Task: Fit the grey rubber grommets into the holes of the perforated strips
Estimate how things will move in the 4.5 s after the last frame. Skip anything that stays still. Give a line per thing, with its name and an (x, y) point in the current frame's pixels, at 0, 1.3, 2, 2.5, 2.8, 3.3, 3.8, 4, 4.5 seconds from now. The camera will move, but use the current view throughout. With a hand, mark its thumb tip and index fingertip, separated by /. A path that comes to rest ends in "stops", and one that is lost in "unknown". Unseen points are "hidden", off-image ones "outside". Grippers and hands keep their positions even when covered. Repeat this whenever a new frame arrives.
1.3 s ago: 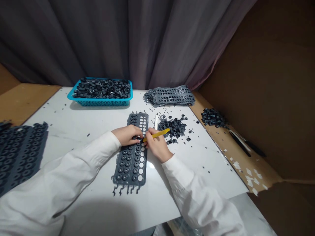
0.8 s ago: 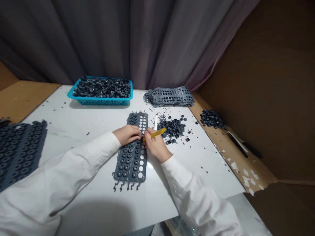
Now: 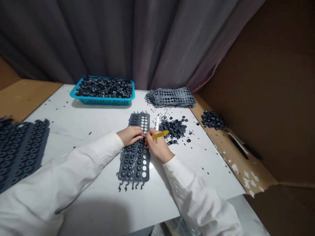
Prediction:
yellow craft knife: (158, 135) (157, 132) (169, 136) (168, 140) (168, 140) (167, 141) (166, 142) (165, 140) (166, 139)
small bunch of grey rubber grommets: hidden hidden (135, 119) (140, 119) (145, 122) hidden hidden hidden hidden
left hand: (143, 137)/(142, 140) (142, 140)/(142, 141) (137, 114)/(138, 118) (142, 117)/(143, 121) (144, 123)/(146, 121) (115, 80)/(116, 78) (109, 77)/(111, 78) (105, 76)/(108, 74) (100, 75)/(100, 76)
right hand: (146, 133)/(149, 139) (147, 133)/(149, 138) (153, 127)/(154, 133) (151, 127)/(151, 132) (153, 126)/(152, 126) (152, 127)/(151, 127) (151, 128)/(149, 129) (151, 127)/(149, 129) (153, 126)/(150, 127)

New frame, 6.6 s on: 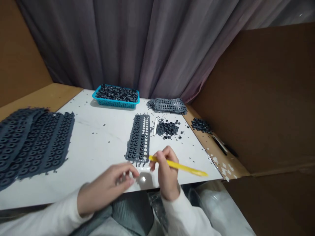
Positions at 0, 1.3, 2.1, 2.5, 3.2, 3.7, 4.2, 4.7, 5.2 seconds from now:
yellow craft knife: (176, 166) (165, 153) (160, 153) (163, 148) (162, 147) (163, 144) (159, 143) (163, 140) (160, 140)
small bunch of grey rubber grommets: hidden hidden hidden (141, 142) (139, 140) (142, 143) (142, 147) (137, 134) (144, 144)
left hand: (133, 177)/(136, 175) (140, 139)/(141, 139) (145, 143)/(143, 145) (142, 146)/(146, 148) (145, 141)/(144, 142) (141, 147)/(146, 147) (143, 148)/(144, 149) (142, 138)/(143, 137) (144, 146)/(145, 145)
right hand: (156, 155)/(156, 165) (152, 147)/(154, 156) (149, 148)/(152, 155) (151, 144)/(154, 150) (149, 144)/(153, 150) (151, 140)/(154, 146) (149, 141)/(151, 146) (151, 138)/(155, 144) (149, 139)/(152, 144)

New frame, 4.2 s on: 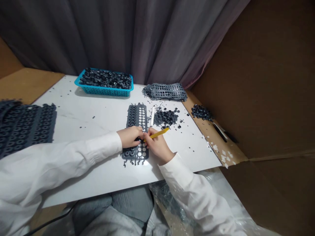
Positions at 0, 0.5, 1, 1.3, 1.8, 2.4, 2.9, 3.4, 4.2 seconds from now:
yellow craft knife: (157, 134) (161, 132) (157, 132) (158, 131) (163, 130) (159, 128) stops
small bunch of grey rubber grommets: (138, 139) (131, 126) (140, 136) (140, 135) (140, 134) (140, 132) (140, 130) (139, 128) hidden
left hand: (139, 141)/(141, 142) (138, 130)/(138, 129) (140, 138)/(142, 137) (141, 137)/(141, 138) (139, 123)/(139, 125) (141, 136)/(144, 133) (144, 126)/(143, 127) (142, 132)/(143, 130) (144, 126)/(143, 127)
right hand: (145, 133)/(148, 139) (148, 130)/(152, 136) (145, 131)/(149, 136) (146, 130)/(149, 135) (150, 127)/(153, 133) (147, 126)/(150, 132) (146, 127)/(149, 132) (147, 124)/(150, 129) (149, 124)/(152, 130)

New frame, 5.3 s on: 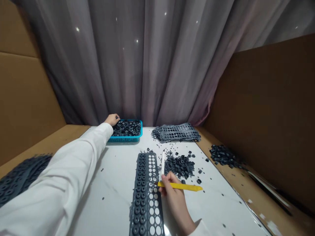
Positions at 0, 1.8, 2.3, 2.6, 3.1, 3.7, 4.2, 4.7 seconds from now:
yellow craft knife: (179, 186) (185, 186) (185, 185) (184, 184) (184, 183) (184, 184) outside outside
blue basket of grommets: (122, 130) (120, 131) (119, 140) (119, 141) (118, 138) (118, 133) stops
left hand: (119, 119)/(119, 119) (123, 117)/(122, 120) (124, 123)/(122, 129) (105, 129)/(100, 133) (97, 140)/(96, 143) (87, 151)/(85, 149) outside outside
right hand: (163, 174)/(165, 186) (169, 171)/(172, 183) unknown

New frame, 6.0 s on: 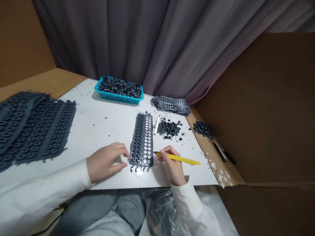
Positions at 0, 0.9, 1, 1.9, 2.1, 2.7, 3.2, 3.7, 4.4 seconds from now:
yellow craft knife: (177, 158) (160, 158) (160, 158) (167, 157) (171, 157) (153, 164) (178, 132) (165, 156) (160, 156)
left hand: (126, 162)/(128, 160) (141, 160)/(138, 163) (141, 158)/(139, 161) (139, 148)/(140, 149) (138, 148)/(142, 148) (143, 145)/(142, 155) (138, 159)/(141, 154) (135, 163)/(137, 165) (140, 158)/(137, 163)
right hand: (160, 151)/(162, 155) (146, 154)/(150, 162) (146, 154)/(149, 161) (152, 148)/(155, 156) (153, 148)/(154, 151) (144, 152)/(154, 152) (174, 128)/(180, 128) (153, 150)/(147, 153) (147, 156)/(145, 159)

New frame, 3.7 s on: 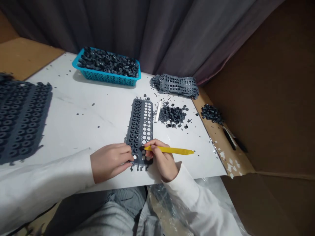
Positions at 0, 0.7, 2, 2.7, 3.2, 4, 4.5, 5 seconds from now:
yellow craft knife: (168, 150) (161, 150) (160, 144) (161, 140) (166, 137) (162, 132) (161, 131) (158, 141)
small bunch of grey rubber grommets: hidden hidden hidden hidden hidden (126, 118) (136, 122) (146, 126)
left hand: (131, 159)/(134, 161) (137, 153)/(135, 157) (139, 142)/(137, 145) (138, 143)/(138, 145) (135, 129)/(140, 130) (137, 121)/(135, 124) (138, 135)/(140, 136) (147, 126)/(143, 134)
right hand: (152, 144)/(145, 147) (145, 150)/(143, 154) (146, 144)/(145, 149) (147, 140)/(145, 144) (149, 136)/(146, 138) (148, 133)/(145, 136) (147, 132)/(145, 135) (149, 128)/(152, 130)

